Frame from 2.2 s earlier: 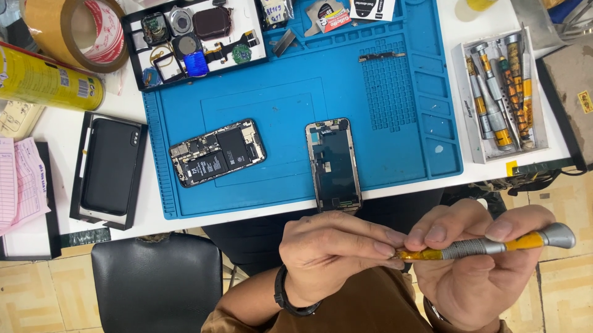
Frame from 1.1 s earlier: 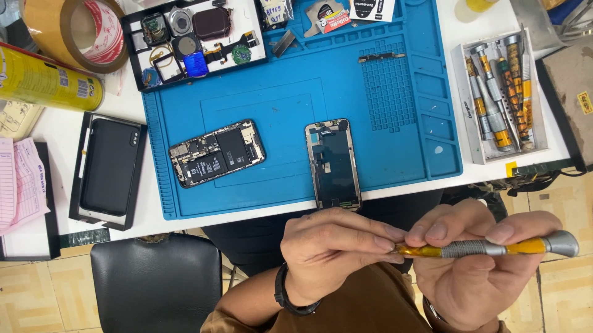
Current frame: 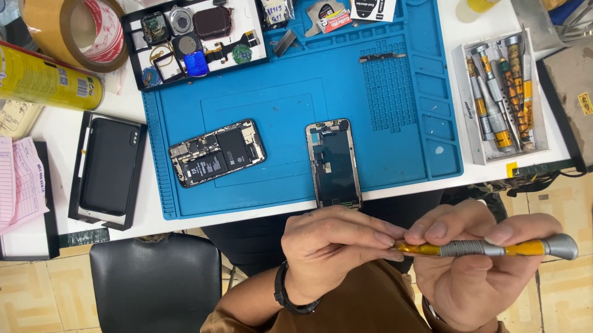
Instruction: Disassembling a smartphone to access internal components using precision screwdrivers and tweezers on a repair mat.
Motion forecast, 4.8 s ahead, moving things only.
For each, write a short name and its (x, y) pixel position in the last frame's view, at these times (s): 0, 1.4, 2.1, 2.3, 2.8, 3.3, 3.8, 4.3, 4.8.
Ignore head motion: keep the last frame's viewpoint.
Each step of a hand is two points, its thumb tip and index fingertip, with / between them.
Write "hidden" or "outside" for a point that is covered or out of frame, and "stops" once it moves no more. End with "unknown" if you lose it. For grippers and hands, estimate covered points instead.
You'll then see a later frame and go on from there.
silver and yellow precision screwdriver: (486, 248) (360, 75) (381, 95) (383, 103) (365, 104) (391, 102) (399, 110) (403, 85) (405, 84)
left hand: (396, 258)/(386, 239) (339, 143)/(311, 110) (333, 139)/(319, 115) (335, 138)/(317, 114) (327, 133)/(311, 114) (340, 138)/(323, 114) (352, 142)/(331, 115) (359, 148)/(332, 116) (358, 145)/(332, 112)
right hand: (484, 253)/(491, 234) (371, 91)/(357, 50) (357, 99)/(374, 86) (360, 107)/(373, 92) (344, 109)/(358, 94) (372, 102)/(388, 97) (378, 111)/(370, 112) (404, 84)/(409, 80) (405, 78)/(414, 78)

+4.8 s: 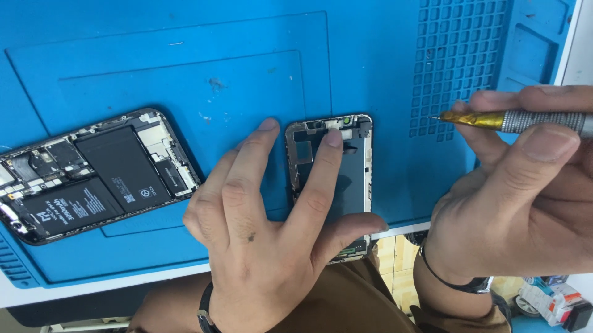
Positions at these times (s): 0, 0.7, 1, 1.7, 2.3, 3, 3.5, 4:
silver and yellow precision screwdriver: (533, 122) (529, 135) (464, 147) (337, 147) (339, 148) (300, 157) (373, 168) (378, 179)
left hand: (384, 220)/(334, 138) (377, 225)/(326, 133) (329, 222)/(301, 141) (288, 179)/(286, 152) (259, 183)/(268, 152) (255, 173)/(262, 150) (239, 165)/(246, 139) (241, 169)/(245, 144)
right hand: (557, 121)/(550, 104) (536, 133)/(554, 114) (461, 149)/(482, 119) (327, 151)/(363, 134) (338, 136)/(372, 136) (339, 150)/(263, 178) (369, 159)/(391, 143) (360, 145)/(380, 144)

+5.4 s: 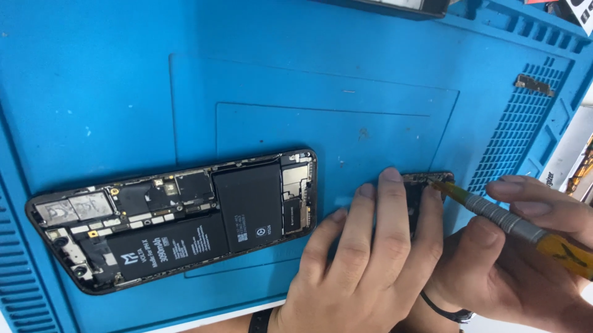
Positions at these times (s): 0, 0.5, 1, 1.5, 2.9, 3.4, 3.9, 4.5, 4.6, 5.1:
silver and yellow precision screwdriver: (521, 228) (530, 231) (536, 201) (542, 208) (530, 217) (541, 212) (530, 222) (535, 218) (539, 215) (538, 206)
left hand: (434, 224)/(434, 193) (445, 211)/(438, 188) (429, 208)/(439, 180) (432, 211)/(438, 183) (453, 219)/(440, 183) (441, 210)/(439, 179) (442, 216)/(441, 182) (443, 212)/(440, 179) (435, 208)/(440, 180) (433, 212)/(438, 180)
right hand: (504, 215)/outside (491, 198)/(520, 199) (479, 163)/(511, 172) (482, 176)/(521, 181) (465, 197)/(504, 175) (491, 174)/(524, 189) (463, 199)/(514, 177) (469, 192)/(497, 183) (483, 179)/(508, 186) (486, 181)/(508, 176)

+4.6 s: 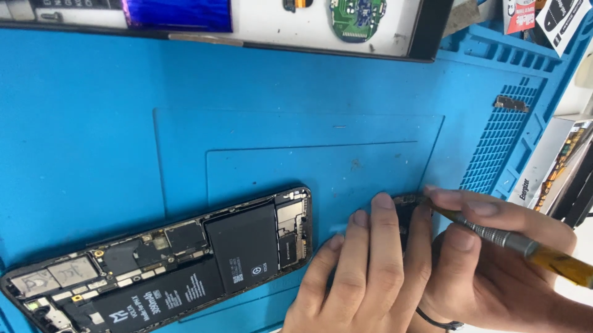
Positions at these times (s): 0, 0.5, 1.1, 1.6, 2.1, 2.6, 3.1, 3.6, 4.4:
silver and yellow precision screwdriver: (517, 242) (516, 235) (519, 234) (504, 263) (519, 238) (543, 218) outside outside outside
left hand: (420, 236)/(424, 207) (418, 242)/(421, 207) (420, 243)/(423, 208) (428, 251)/(427, 209) (424, 264)/(427, 217) (434, 260)/(433, 212) (439, 251)/(445, 212) (469, 261)/(477, 222) (470, 260)/(479, 218)
right hand: (464, 207)/(487, 211) (467, 210)/(487, 203) (471, 209)/(490, 204) (458, 234)/(510, 224) (474, 216)/outside (493, 209)/outside (563, 219)/outside (558, 233)/outside (577, 234)/outside

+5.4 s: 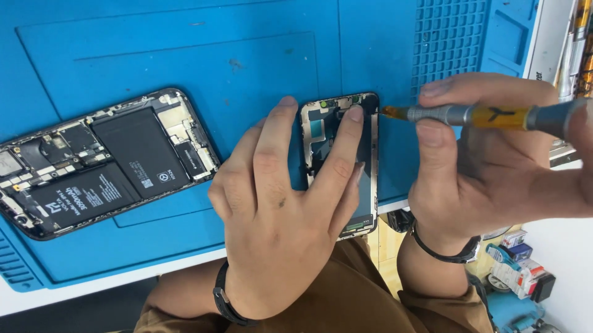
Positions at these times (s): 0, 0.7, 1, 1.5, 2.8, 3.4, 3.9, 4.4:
silver and yellow precision screwdriver: (474, 116) (538, 101) (485, 79) (438, 110) (419, 82) (526, 78) outside outside
left hand: (358, 159)/(354, 110) (371, 182)/(360, 122) (366, 175)/(348, 115) (359, 172)/(345, 115) (352, 158)/(340, 108) (349, 158)/(338, 109) (367, 173)/(372, 118) (402, 207)/(421, 153)

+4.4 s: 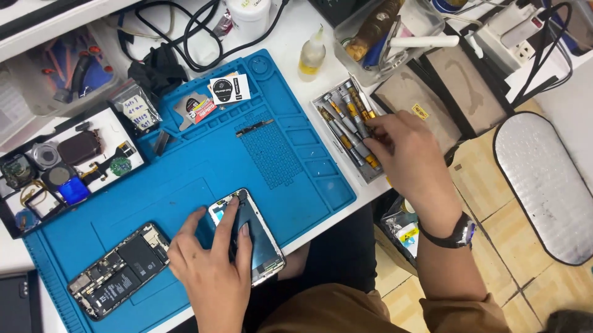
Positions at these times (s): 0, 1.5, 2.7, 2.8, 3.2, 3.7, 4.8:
worn mottled orange screwdriver: hidden (253, 165) (200, 178) (195, 182) (204, 183) (258, 191) (243, 189)
left hand: (243, 228)/(235, 203) (218, 217)/(202, 193) (215, 213)/(202, 195) (214, 213)/(201, 194) (212, 211)/(202, 196) (217, 210)/(208, 198) (209, 204)/(209, 195)
right hand: (368, 143)/(368, 126) (212, 170)/(232, 163) (193, 184)/(142, 174) (191, 191)/(132, 183) (199, 193)/(145, 182) (223, 192)/(237, 177) (213, 184)/(229, 175)

